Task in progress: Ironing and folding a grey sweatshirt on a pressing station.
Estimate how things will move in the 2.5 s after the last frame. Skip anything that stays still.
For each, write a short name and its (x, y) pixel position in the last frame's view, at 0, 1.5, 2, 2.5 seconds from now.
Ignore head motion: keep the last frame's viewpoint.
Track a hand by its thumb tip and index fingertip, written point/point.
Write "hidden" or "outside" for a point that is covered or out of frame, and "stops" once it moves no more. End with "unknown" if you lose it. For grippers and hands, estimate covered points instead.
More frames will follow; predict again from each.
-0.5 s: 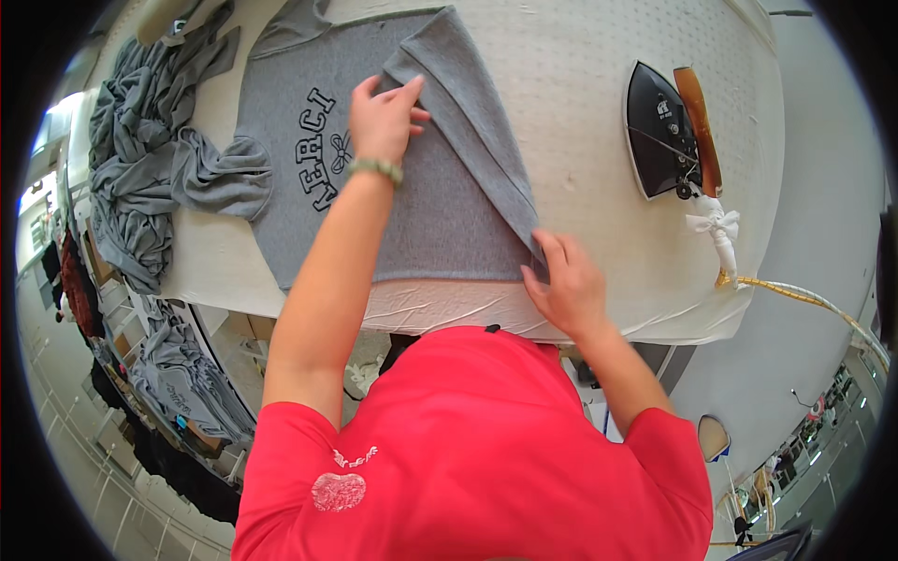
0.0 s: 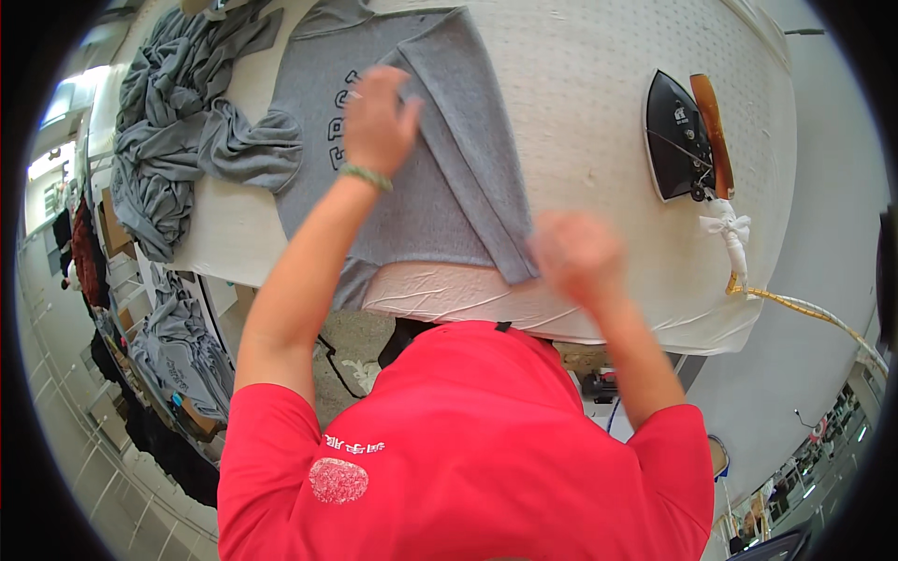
grey sweatshirt with MERCI print: (400, 154) (357, 124) (362, 129) (373, 135)
black steam iron with wooden handle: (688, 137) (444, 93) (333, 109) (316, 54)
left hand: (424, 110)/(410, 87) outside (328, 7)/(324, 10) (326, 9)/(324, 9)
right hand: (557, 236)/(559, 212) (413, 88)/(476, 72) (302, 109)/(351, 89) (285, 52)/(326, 50)

